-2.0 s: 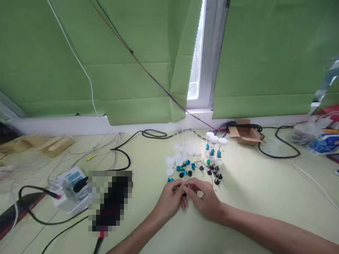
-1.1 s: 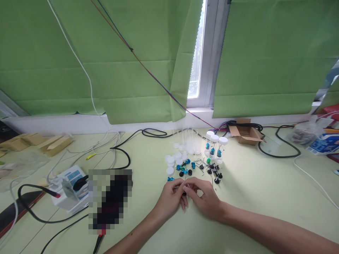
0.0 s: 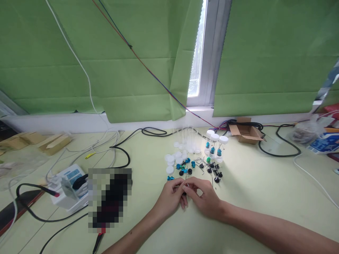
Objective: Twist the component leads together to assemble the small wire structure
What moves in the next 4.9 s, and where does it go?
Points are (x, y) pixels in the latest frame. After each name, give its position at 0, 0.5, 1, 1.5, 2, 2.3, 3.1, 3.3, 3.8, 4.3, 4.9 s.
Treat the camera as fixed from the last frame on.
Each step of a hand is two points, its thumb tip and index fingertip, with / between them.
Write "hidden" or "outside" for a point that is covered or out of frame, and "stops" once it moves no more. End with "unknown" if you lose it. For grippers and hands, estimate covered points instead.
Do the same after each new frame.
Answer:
right hand: (186, 188)/(182, 190) (186, 187)/(182, 192) (187, 186)/(184, 198) (189, 186)/(184, 188) (189, 188)/(183, 189) (188, 188)/(183, 189) (188, 188)/(184, 190) (188, 187)/(183, 192) (188, 187)/(182, 192) (188, 188)/(182, 191) (185, 190)/(182, 196)

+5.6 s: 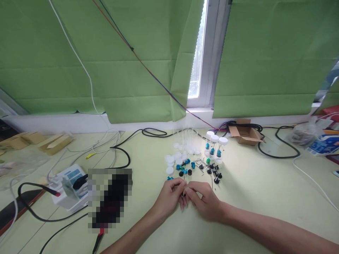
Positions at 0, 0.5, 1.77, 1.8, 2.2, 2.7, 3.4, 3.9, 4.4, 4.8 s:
right hand: (187, 189)/(189, 204) (188, 188)/(190, 202) (189, 185)/(190, 195) (189, 185)/(190, 195) (189, 187)/(186, 193) (190, 186)/(184, 191) (186, 191)/(186, 191) (188, 189)/(193, 197) (189, 186)/(185, 188) (188, 189)/(185, 190)

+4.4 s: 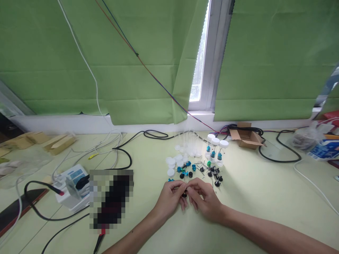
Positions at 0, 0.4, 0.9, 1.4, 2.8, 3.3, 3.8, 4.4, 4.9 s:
right hand: (190, 188)/(186, 190) (189, 192)/(186, 192) (190, 192)/(192, 200) (190, 192)/(189, 200) (186, 202)/(182, 204) (185, 203)/(182, 202) (183, 204)/(186, 204) (185, 202)/(185, 208) (187, 199)/(182, 204)

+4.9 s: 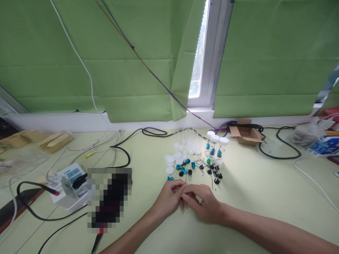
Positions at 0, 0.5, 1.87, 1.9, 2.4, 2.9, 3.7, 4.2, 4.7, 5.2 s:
left hand: (190, 185)/(191, 197) (191, 188)/(191, 197) (189, 190)/(190, 197) stops

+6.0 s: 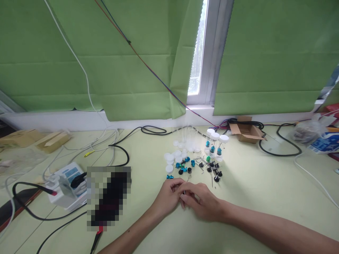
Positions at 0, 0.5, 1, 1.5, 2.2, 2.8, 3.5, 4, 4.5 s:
small black component with wire leads: (184, 192) (183, 192) (183, 193) (183, 192) (183, 192) (183, 194) (183, 193) (182, 189) (180, 186)
left hand: (189, 190)/(190, 196) (189, 188)/(190, 196) (189, 189)/(190, 197) (188, 189)/(190, 195) (188, 185)/(190, 196) (189, 183)/(189, 196) (189, 181)/(188, 195) (187, 178)/(187, 187) (183, 176)/(185, 183)
right hand: (184, 197)/(178, 198) (184, 198)/(178, 199) (183, 197)/(178, 199) (183, 197)/(178, 198) (184, 195)/(182, 203) (184, 196)/(184, 208) (187, 190)/(188, 202) (190, 184)/(190, 196) (190, 182)/(186, 187)

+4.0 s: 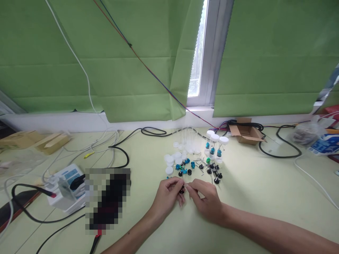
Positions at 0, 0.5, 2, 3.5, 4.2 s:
small black component with wire leads: (182, 190) (180, 188) (180, 187) (178, 183) (181, 186)
left hand: (187, 179)/(188, 189) (183, 177)/(185, 185) (182, 179)/(183, 184) (185, 182)/(186, 186) (183, 188)/(189, 186)
right hand: (190, 186)/(190, 198) (190, 184)/(186, 189) (191, 186)/(192, 199) (195, 176)/(191, 176) (194, 175)/(195, 189)

